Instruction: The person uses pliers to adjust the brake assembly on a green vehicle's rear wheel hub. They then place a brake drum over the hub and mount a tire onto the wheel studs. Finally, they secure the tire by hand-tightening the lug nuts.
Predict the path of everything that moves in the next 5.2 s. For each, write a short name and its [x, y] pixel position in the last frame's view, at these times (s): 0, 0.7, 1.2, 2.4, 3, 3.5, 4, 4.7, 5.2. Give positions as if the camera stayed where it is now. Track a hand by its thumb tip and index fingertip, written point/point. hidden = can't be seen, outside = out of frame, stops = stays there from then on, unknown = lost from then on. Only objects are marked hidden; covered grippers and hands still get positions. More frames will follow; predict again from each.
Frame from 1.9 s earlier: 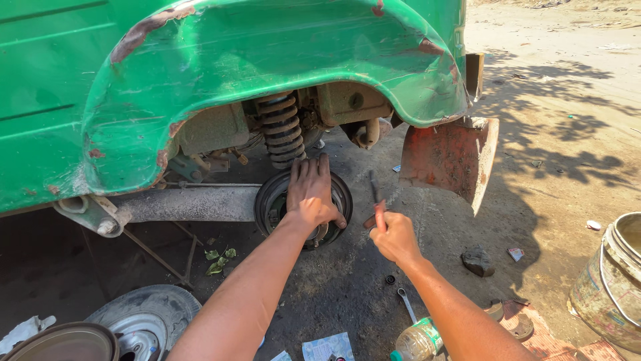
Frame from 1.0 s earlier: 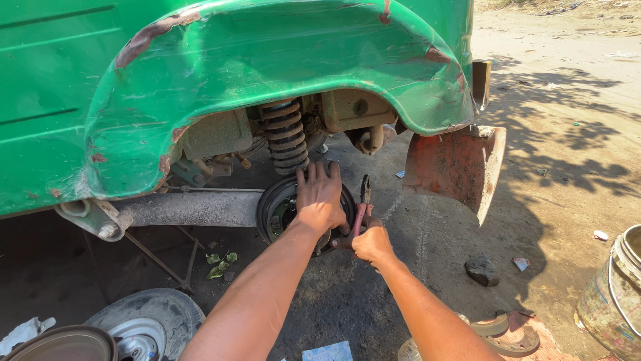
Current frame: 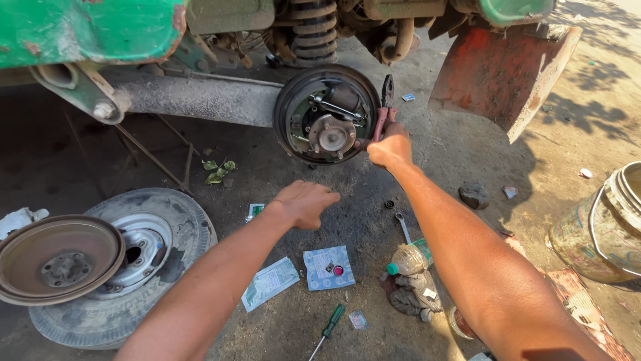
left hand: [312, 214]/[329, 203] [324, 261]/[332, 258] [324, 265]/[330, 260] [355, 162]/[352, 145] [351, 162]/[347, 149] [352, 160]/[345, 146] [347, 164]/[343, 150] [353, 163]/[348, 148] [353, 150]/[350, 147]
right hand: [354, 145]/[381, 127] [356, 149]/[381, 125] [358, 146]/[374, 130] [354, 145]/[382, 136] [353, 148]/[379, 142] [353, 147]/[376, 141] [355, 148]/[377, 145] [354, 148]/[378, 142] [355, 146]/[377, 138]

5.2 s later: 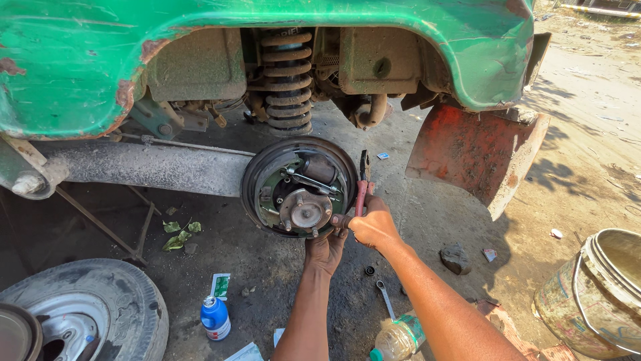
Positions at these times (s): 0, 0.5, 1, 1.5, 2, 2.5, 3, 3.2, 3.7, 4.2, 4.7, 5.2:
red-handled pliers: [365, 182] [362, 181] [362, 181] [362, 181] [360, 196] [354, 216] [374, 211] [376, 200] [363, 197] [352, 189] [353, 192] [341, 191]
left hand: [331, 221]/[328, 217] [330, 216]/[327, 216] [330, 218]/[328, 217] [334, 235]/[326, 220] [326, 230]/[320, 221] [325, 229]/[322, 224] [327, 232]/[319, 215] [329, 231]/[319, 214] [327, 227]/[315, 213] [328, 229]/[317, 207] [329, 234]/[317, 208] [329, 237]/[321, 210]
right hand: [334, 220]/[357, 208] [332, 219]/[354, 210] [332, 220]/[358, 206] [333, 219]/[357, 212] [338, 221]/[354, 225] [331, 236]/[333, 230] [351, 227]/[353, 230] [354, 224]/[354, 228] [347, 226]/[347, 218] [347, 224]/[366, 234] [348, 225]/[366, 233] [341, 222]/[345, 215]

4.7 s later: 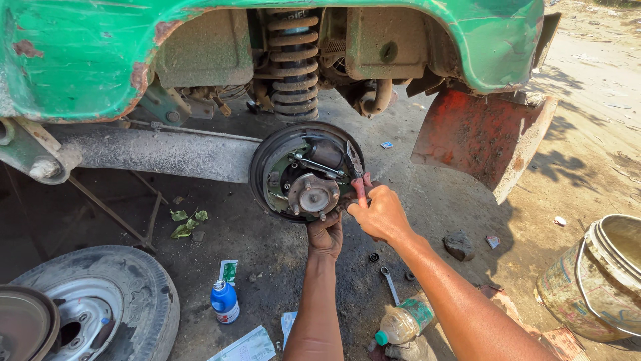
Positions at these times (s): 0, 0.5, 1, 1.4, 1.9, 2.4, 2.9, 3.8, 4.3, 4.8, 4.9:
red-handled pliers: [359, 174] [347, 174] [344, 173] [344, 175] [346, 174] [370, 191] [350, 224] [339, 218] [340, 217] [339, 215] [336, 213]
left hand: [335, 216]/[323, 192] [335, 219]/[327, 193] [334, 218]/[326, 193] [335, 217]/[327, 194] [328, 212]/[323, 197] [329, 210]/[319, 194] [329, 211]/[323, 197] [330, 212]/[329, 200] [331, 216]/[332, 209] [329, 219]/[329, 214] [329, 220]/[329, 215]
right hand: [354, 207]/[372, 215] [347, 204]/[351, 197] [345, 194]/[353, 185] [347, 195]/[354, 197] [348, 195]/[349, 194] [357, 217]/[356, 223] [357, 246]/[364, 253] [335, 265]/[345, 241] [327, 257]/[342, 244] [323, 259]/[340, 240] [323, 257]/[337, 242]

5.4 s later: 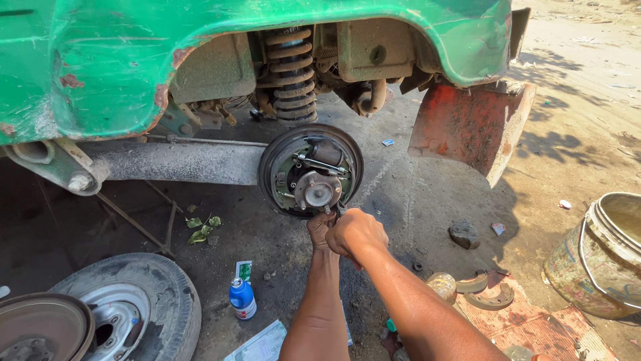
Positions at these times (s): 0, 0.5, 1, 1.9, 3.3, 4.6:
red-handled pliers: [340, 211] [341, 211] [351, 224] [359, 230] [361, 230] [353, 233]
left hand: [330, 213]/[328, 207] [329, 215]/[332, 207] [323, 228]/[332, 230] [222, 285]/[226, 270] [234, 271]/[240, 256] [235, 273]/[241, 257]
right hand: [353, 250]/[351, 244] [340, 243]/[342, 245] [349, 243]/[341, 223] [358, 240]/[352, 232] [358, 240]/[353, 222] [352, 249]/[343, 232]

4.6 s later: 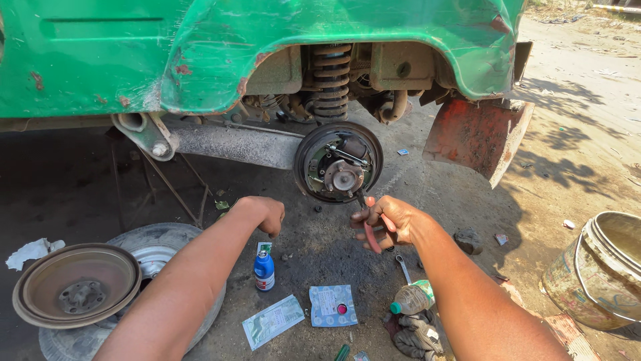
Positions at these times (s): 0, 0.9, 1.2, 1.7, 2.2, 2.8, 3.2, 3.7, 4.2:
red-handled pliers: [370, 219] [325, 292] [316, 294] [323, 312] stops
rusty brake drum: [77, 286] [77, 286] [77, 286] [88, 278] [107, 283] [251, 215] [340, 194] [352, 178] [345, 178]
left hand: [270, 238]/[274, 228] [215, 266]/[222, 258] [161, 287]/[170, 278] [60, 331]/[69, 314] [97, 276]/[94, 273] [243, 174]/[236, 185] [300, 151]/[315, 169] [321, 134]/[320, 159] [316, 146]/[315, 143]
right hand: [370, 225]/[364, 213] [311, 299]/[328, 301] [290, 303]/[304, 312] [223, 296]/[235, 289] [216, 261]/[219, 258] [279, 173]/[266, 184] [377, 144]/[361, 153] [386, 133]/[380, 142] [378, 143]/[383, 139]

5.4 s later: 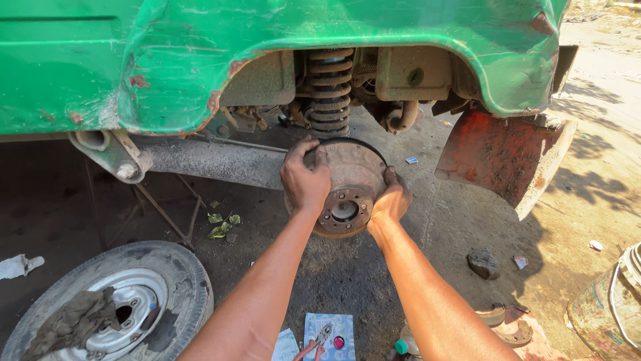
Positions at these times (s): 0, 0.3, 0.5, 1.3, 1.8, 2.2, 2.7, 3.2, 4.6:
left hand: [316, 150]/[312, 144] [322, 149]/[309, 140] [329, 137]/[312, 138] [327, 127]/[312, 143] [364, 178]/[364, 148] [342, 197]/[311, 162] [359, 185]/[337, 149] [289, 187]/[279, 182] [317, 252]/[310, 230]
right hand: [395, 166]/[387, 166] [402, 164]/[386, 168] [401, 166]/[392, 177] [399, 166]/[396, 180] [403, 184]/[382, 183] [376, 129]/[381, 136] [369, 156]/[360, 181] [301, 178]/[333, 165] [306, 194]/[336, 154]

